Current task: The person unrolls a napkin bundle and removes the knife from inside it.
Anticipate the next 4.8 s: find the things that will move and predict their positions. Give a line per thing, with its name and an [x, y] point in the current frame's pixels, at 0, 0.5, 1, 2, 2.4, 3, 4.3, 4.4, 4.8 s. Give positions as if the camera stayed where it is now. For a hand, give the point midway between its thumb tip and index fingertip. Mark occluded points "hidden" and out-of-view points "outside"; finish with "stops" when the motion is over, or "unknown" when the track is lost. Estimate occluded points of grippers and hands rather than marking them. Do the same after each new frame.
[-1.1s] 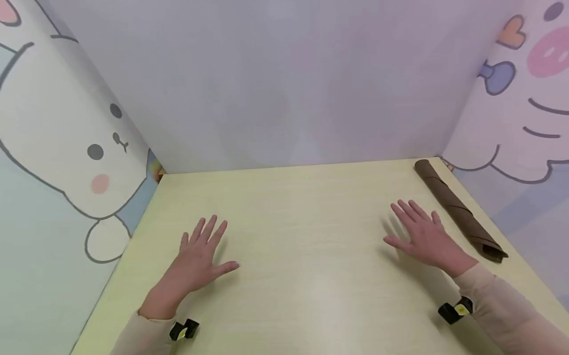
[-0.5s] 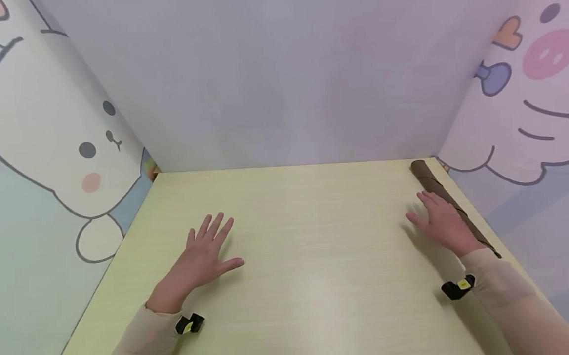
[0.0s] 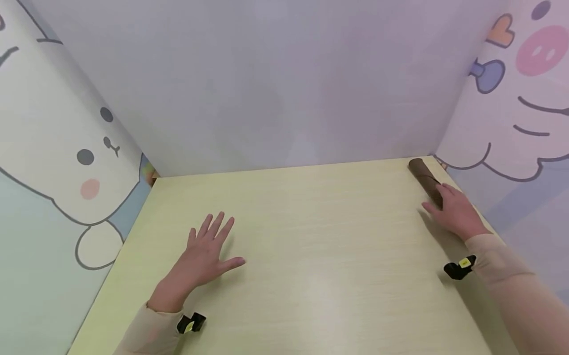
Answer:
rolled brown napkin bundle: [447, 202] [447, 203] [446, 204] [411, 202] [402, 204] [391, 211] [363, 226] [362, 227] [359, 228]
right hand: [436, 194] [441, 194] [441, 195] [406, 198] [396, 202] [383, 211] [361, 231] [359, 231] [356, 231]

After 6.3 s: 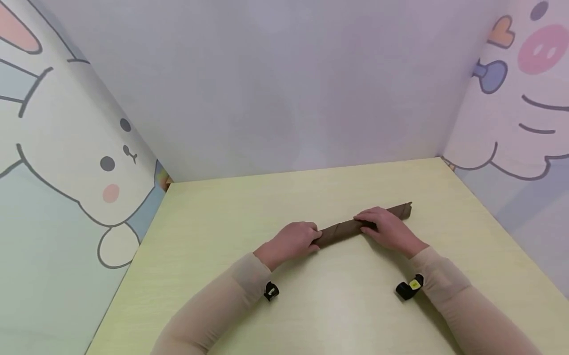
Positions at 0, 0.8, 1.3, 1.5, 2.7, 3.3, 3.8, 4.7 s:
rolled brown napkin bundle: [352, 228] [348, 228] [347, 227] [347, 225] [340, 221] [335, 222] stops
left hand: [320, 248] [321, 248] [319, 249] [321, 251] [333, 265] [335, 265] [330, 235] [333, 237]
right hand: [362, 225] [360, 224] [360, 222] [361, 219] [342, 223] [338, 226] [346, 230] [336, 237]

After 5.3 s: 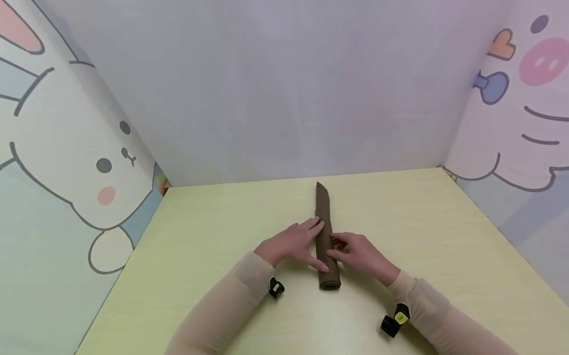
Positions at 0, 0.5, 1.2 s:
rolled brown napkin bundle: [325, 233] [318, 234] [313, 237]
left hand: [327, 247] [322, 248] [316, 251]
right hand: [329, 247] [323, 249] [318, 252]

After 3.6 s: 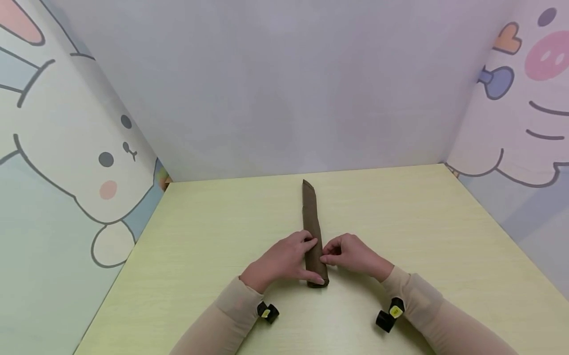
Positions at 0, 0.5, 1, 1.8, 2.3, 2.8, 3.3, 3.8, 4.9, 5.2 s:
right hand: [322, 264] [323, 264] [322, 263] [327, 264] [335, 272] [335, 270] [330, 266] [327, 258] [322, 250] [322, 249]

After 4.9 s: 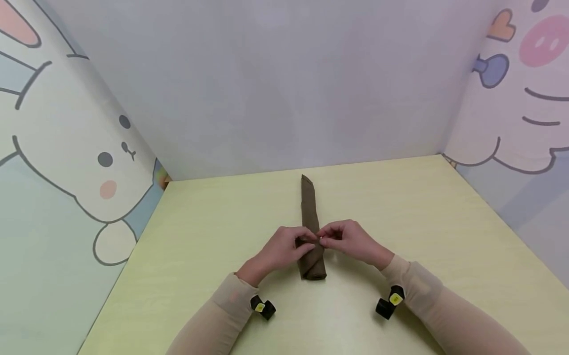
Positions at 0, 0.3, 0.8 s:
left hand: [316, 247] [309, 248] [296, 258]

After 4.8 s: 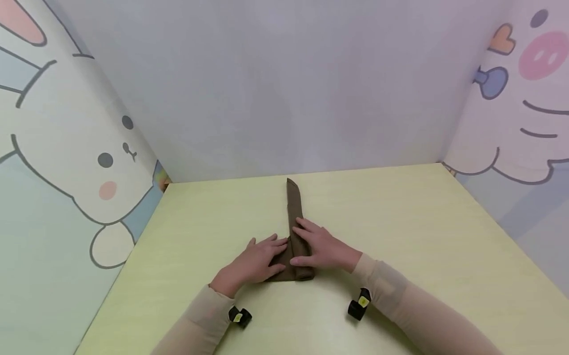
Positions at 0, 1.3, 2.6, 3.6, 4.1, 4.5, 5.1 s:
right hand: [293, 247] [300, 247] [315, 246] unknown

